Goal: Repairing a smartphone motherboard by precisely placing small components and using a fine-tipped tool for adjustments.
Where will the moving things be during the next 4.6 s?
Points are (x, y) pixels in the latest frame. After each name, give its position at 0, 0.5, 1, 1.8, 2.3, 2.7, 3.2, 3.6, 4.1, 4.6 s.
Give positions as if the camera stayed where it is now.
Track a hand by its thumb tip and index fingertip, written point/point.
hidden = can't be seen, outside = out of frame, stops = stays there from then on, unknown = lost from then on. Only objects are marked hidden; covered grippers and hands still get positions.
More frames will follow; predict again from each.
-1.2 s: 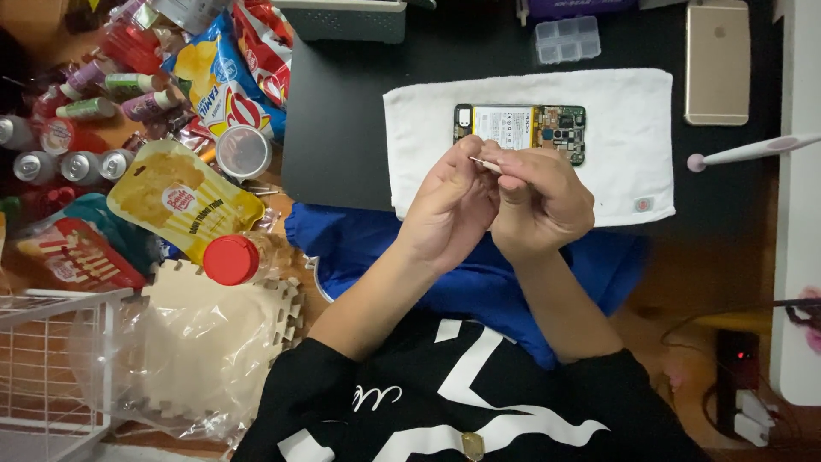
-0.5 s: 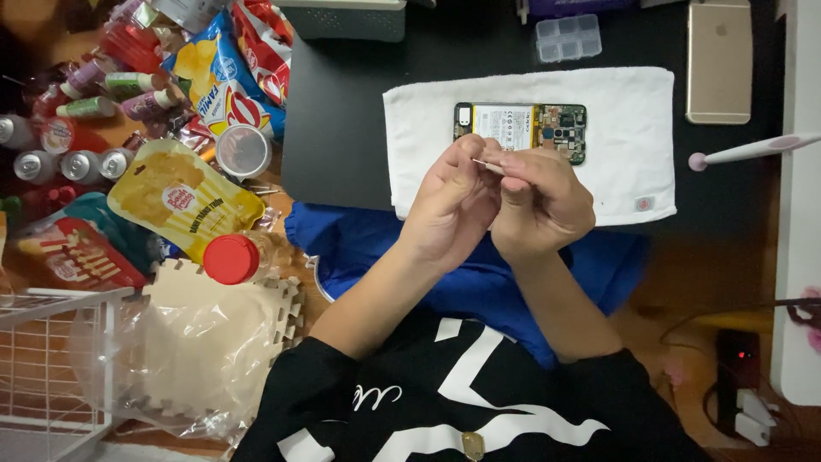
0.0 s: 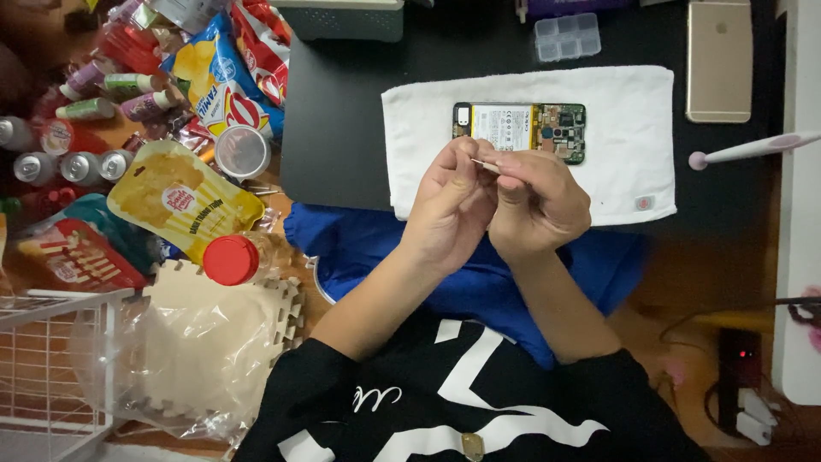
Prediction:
small fine-tipped metal screwdriver: (490, 167) (491, 161) (511, 142) (507, 174) (507, 182) (507, 185) (504, 187) (507, 189) (515, 197) (515, 200)
left hand: (465, 153)/(473, 159) (465, 152)/(478, 150) (456, 135)/(462, 128) (470, 159)/(463, 132) (477, 167)/(465, 139) (477, 171)/(466, 144) (478, 172)/(465, 146) (475, 172)/(463, 147) (490, 183)/(470, 159) (495, 188)/(475, 178)
right hand: (500, 174)/(500, 166) (504, 169)/(502, 160) (531, 149)/(523, 140) (523, 186)/(520, 172) (516, 194)/(518, 183) (519, 199)/(521, 187) (510, 198)/(515, 190) (518, 200)/(519, 188) (532, 206)/(527, 194) (525, 208)/(526, 201)

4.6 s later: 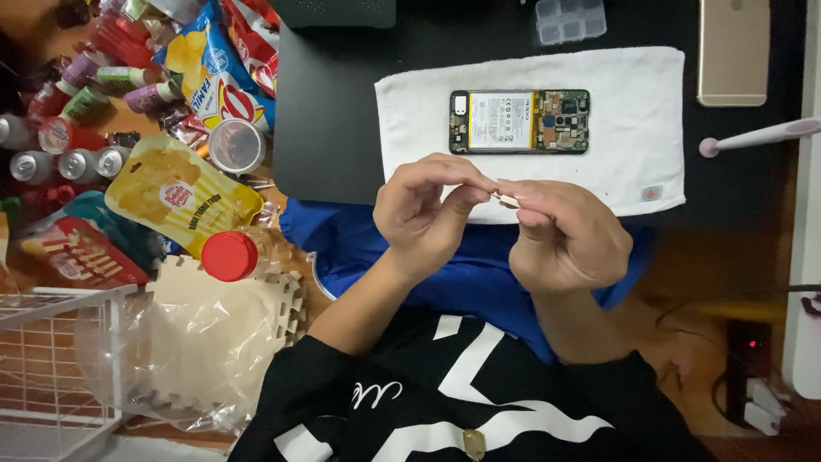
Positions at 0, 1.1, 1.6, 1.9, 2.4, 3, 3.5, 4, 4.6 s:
small fine-tipped metal screwdriver: (508, 200) (495, 163) (504, 183) (504, 192) (500, 193) (498, 185) (523, 157) (509, 180) (486, 206)
left hand: (487, 186)/(465, 177) (462, 150)/(460, 123) (463, 164)/(475, 127) (467, 171)/(479, 137) (472, 176)/(480, 141) (486, 176)/(459, 143) (458, 155)/(439, 129) (450, 165)/(448, 127) (456, 190)/(464, 140)
right hand: (518, 208)/(520, 201) (503, 174)/(509, 160) (517, 196)/(519, 181) (516, 201)/(518, 188) (511, 201)/(515, 190) (502, 189)/(507, 184) (543, 162)/(532, 156) (534, 179)/(520, 174) (492, 217)/(498, 205)

